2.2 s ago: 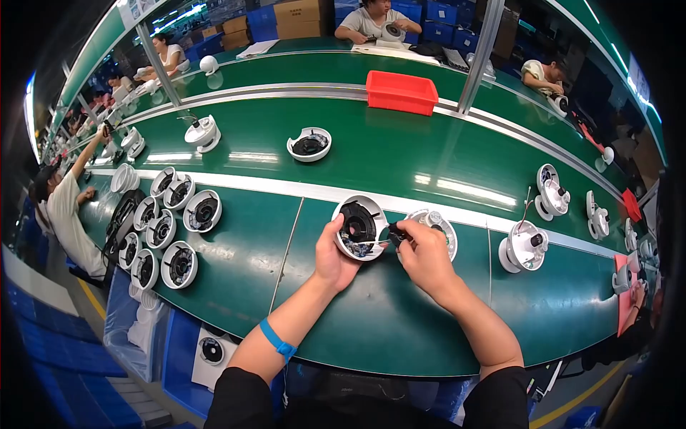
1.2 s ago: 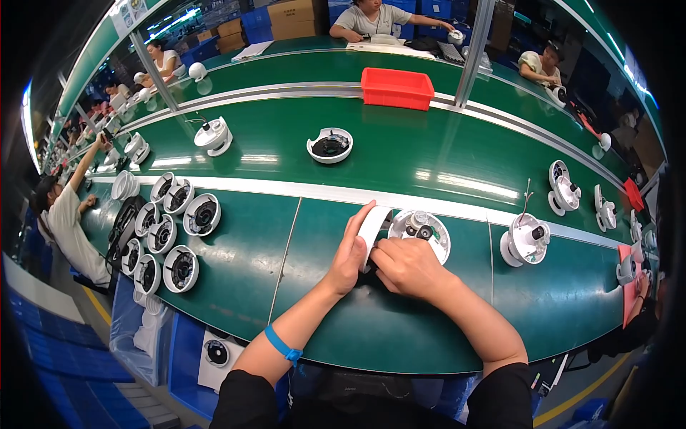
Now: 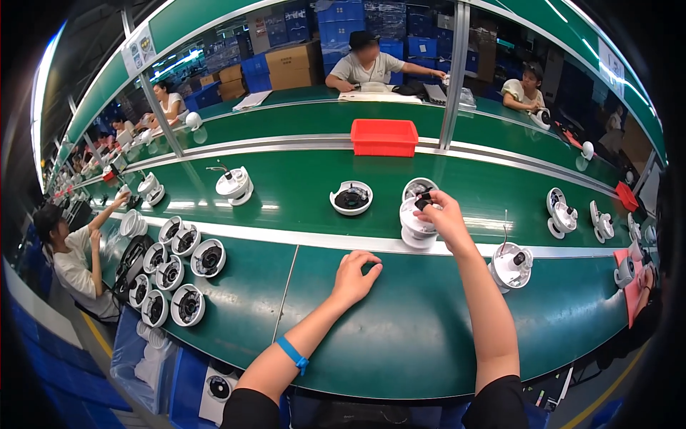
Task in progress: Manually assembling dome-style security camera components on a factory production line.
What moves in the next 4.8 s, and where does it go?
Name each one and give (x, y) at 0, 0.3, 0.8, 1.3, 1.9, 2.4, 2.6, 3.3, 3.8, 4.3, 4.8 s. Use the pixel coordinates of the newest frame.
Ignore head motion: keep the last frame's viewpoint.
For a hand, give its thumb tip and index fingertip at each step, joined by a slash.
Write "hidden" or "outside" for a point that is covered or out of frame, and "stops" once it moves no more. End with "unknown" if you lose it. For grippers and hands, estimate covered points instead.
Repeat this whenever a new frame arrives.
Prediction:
white dome cover with black insert: (419, 192) (447, 199) stops
white camera base with wires: (419, 221) (446, 222) stops
white dome cover with black insert: (350, 198) (350, 198) (387, 234) (304, 322) (224, 269) (206, 266) (201, 265) (197, 266) (207, 265) (214, 264) (215, 262)
white camera base with wires: (510, 266) (510, 266) (515, 283) (459, 280) (311, 280) stops
left hand: (378, 265)/(376, 261) (397, 235)/(383, 217) (377, 232)/(366, 213) (301, 288)/(318, 279) (227, 260)/(266, 257) (223, 277)/(251, 252) (219, 279)/(243, 253) (213, 285)/(236, 256) (209, 260)/(230, 255) (213, 261)/(234, 253) (212, 268)/(231, 247)
right hand: (423, 206)/(419, 198) (459, 233)/(454, 218) (524, 250)/(526, 247) (420, 293)/(415, 287) (290, 285)/(286, 276) (263, 297)/(259, 289) (255, 294)/(253, 289) (246, 291)/(244, 289) (232, 289)/(223, 278) stops

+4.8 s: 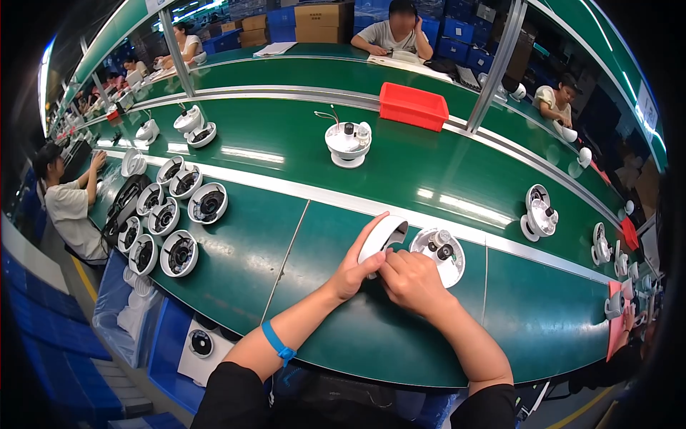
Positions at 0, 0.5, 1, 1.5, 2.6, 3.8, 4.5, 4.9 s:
white dome cover with black insert: (383, 242) (348, 226) (310, 203) hidden (289, 182) (419, 125) stops
white camera base with wires: (348, 143) (348, 143) (348, 143) (348, 143) (348, 143) (415, 156) (425, 244) (439, 247)
white dome cover with black insert: (203, 135) (203, 135) (203, 135) (203, 135) (203, 135) (203, 135) (218, 137) (259, 177)
left hand: (380, 254)/(384, 214) (348, 228)/(367, 212) (327, 211)/(341, 194) unknown
right hand: (385, 275)/(385, 266) (383, 248)/(382, 230) (353, 244)/(346, 234) (333, 243)/(333, 237) (334, 235)/(338, 231) (413, 140)/(429, 129) (444, 246)/(442, 224) (409, 254)/(402, 220)

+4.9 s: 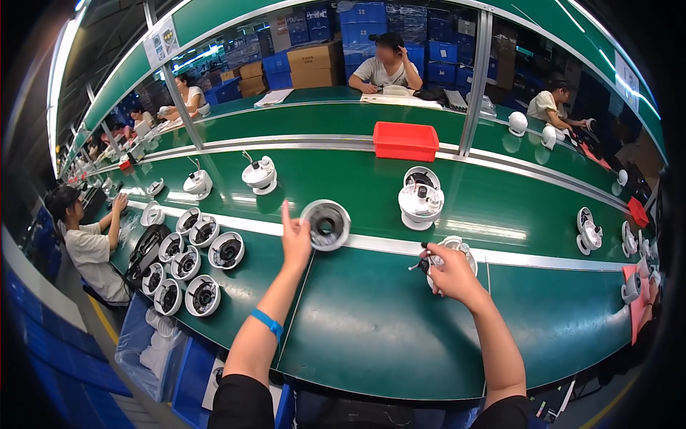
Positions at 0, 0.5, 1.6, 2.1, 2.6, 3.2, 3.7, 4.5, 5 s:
white camera base with wires: (452, 263) (415, 265) stops
white dome cover with black insert: (325, 225) (390, 266) (367, 262) (376, 265) (373, 268) (367, 266) (368, 265) (359, 259) (353, 258)
left hand: (306, 222)/(288, 204) (368, 255)/(385, 251) (378, 286)/(381, 247) (363, 260)/(381, 246) (358, 256)/(380, 248) (367, 270)/(374, 244) (379, 287)/(373, 244) (336, 247)/(364, 240) (348, 258)/(359, 238)
right hand: (432, 270)/(424, 247) (441, 277)/(435, 270) (388, 293)/(387, 288) (399, 292)/(390, 276) (391, 288)/(385, 280) (378, 298)/(377, 287) (378, 296)/(382, 292) (392, 267)/(385, 254) (364, 285)/(363, 278)

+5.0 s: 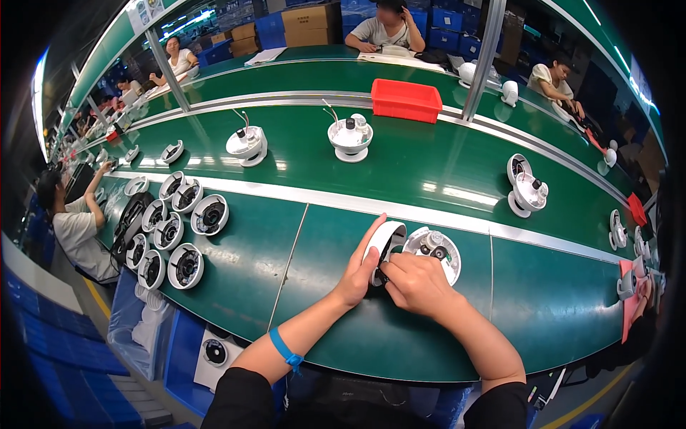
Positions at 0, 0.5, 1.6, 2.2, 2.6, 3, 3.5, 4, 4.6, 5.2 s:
white camera base with wires: (433, 256) (433, 256) (414, 185) (425, 159) stops
white dome cover with black insert: (384, 250) (374, 248) (413, 154) (429, 136) stops
white camera base with wires: (349, 138) (349, 138) (349, 138) (365, 136) (362, 144) (374, 216) (369, 220) (323, 222) stops
white dome cover with black insert: (210, 216) (210, 216) (210, 216) (201, 181) (208, 220) (253, 223) (244, 195) (202, 197) (191, 200) (188, 199)
left hand: (374, 249)/(382, 216) (359, 251)/(375, 216) (216, 197)/(236, 204) (218, 198)/(220, 198) (236, 196)/(248, 200) (277, 210)/(286, 207) (269, 203)/(288, 199) (232, 201)/(265, 194) (222, 225)/(252, 183) (210, 209)/(247, 183)
right hand: (390, 280)/(389, 272) (381, 278)/(383, 273) (421, 172)/(419, 163) (368, 136)/(381, 121) (377, 150)/(378, 134) (394, 212)/(389, 197) (341, 220)/(339, 209) (286, 236)/(282, 223) (259, 238)/(251, 227) (250, 227)/(240, 211)

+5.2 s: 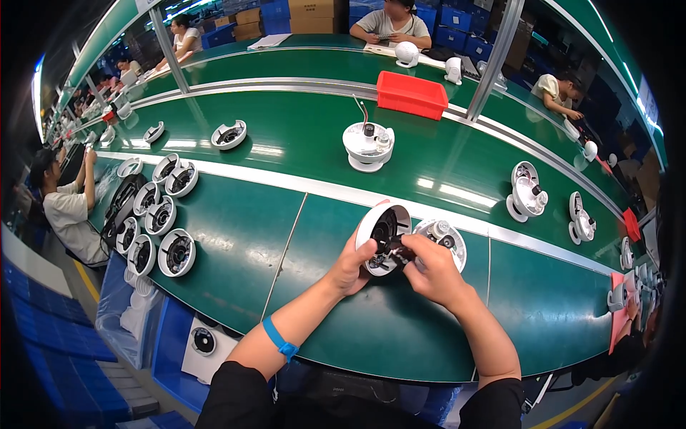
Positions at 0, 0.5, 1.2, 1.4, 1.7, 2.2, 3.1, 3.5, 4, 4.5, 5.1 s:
white camera base with wires: (439, 248) (439, 248) (439, 248) (439, 248) (439, 248) (439, 248) (340, 170) (353, 144) stops
white dome cover with black insert: (383, 238) (376, 240) (361, 230) (355, 228) (359, 235) (355, 233) (324, 149) (330, 126) stops
white camera base with wires: (368, 146) (368, 146) (368, 146) (368, 146) (368, 146) (368, 146) (368, 146) (388, 148) (369, 196) (345, 213) (350, 209)
white dome cover with black insert: (228, 135) (228, 135) (228, 135) (228, 135) (228, 135) (228, 135) (228, 135) (228, 135) (202, 134) (231, 180) (225, 201)
left hand: (375, 243)/(388, 206) (360, 239)/(377, 204) (348, 230)/(354, 195) (321, 203)/(357, 203) (334, 216)/(343, 193) (336, 231)/(342, 196) (292, 201)/(288, 187) (269, 189)/(275, 185) (228, 145)/(218, 138) (218, 175)/(211, 165) (224, 192)/(231, 181)
right hand: (405, 261)/(400, 243) (383, 272)/(379, 260) (374, 255)/(370, 235) (384, 243)/(377, 225) (358, 254)/(353, 241) (342, 259)/(341, 255) (321, 148)/(318, 142) (372, 128)/(390, 116) (354, 194)/(349, 170) (248, 223)/(254, 201) (238, 210)/(235, 193)

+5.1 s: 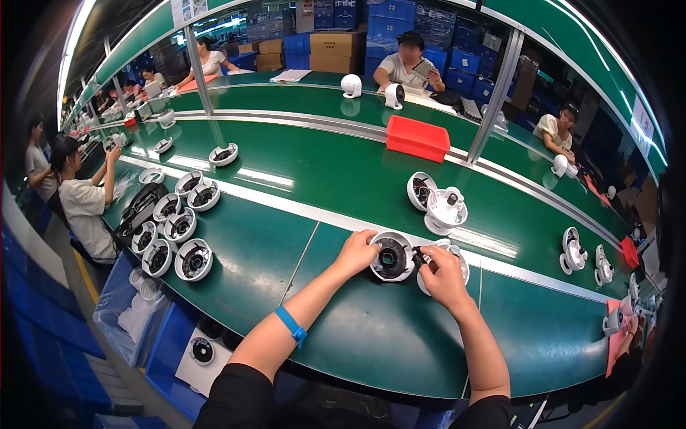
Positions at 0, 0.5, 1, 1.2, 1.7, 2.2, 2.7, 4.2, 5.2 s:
white camera base with wires: (447, 265) (423, 265) stops
white dome cover with black insert: (391, 256) (352, 233) (332, 242) (325, 240) (312, 238) (292, 232) (275, 221) (245, 212) (237, 209)
left hand: (380, 246)/(379, 235) (325, 221)/(344, 224) (292, 212)/(326, 217) (291, 215)/(320, 215) (282, 223)/(304, 207) (256, 226)/(285, 203) (239, 195)/(265, 195) (215, 184)/(236, 185) (209, 192)/(225, 184)
right hand: (426, 268)/(422, 254) (390, 259)/(391, 248) (332, 257)/(331, 246) (321, 253)/(319, 244) (303, 249)/(300, 240) (286, 238)/(283, 229) (265, 224)/(263, 216) (234, 205)/(232, 196) (210, 210)/(211, 209)

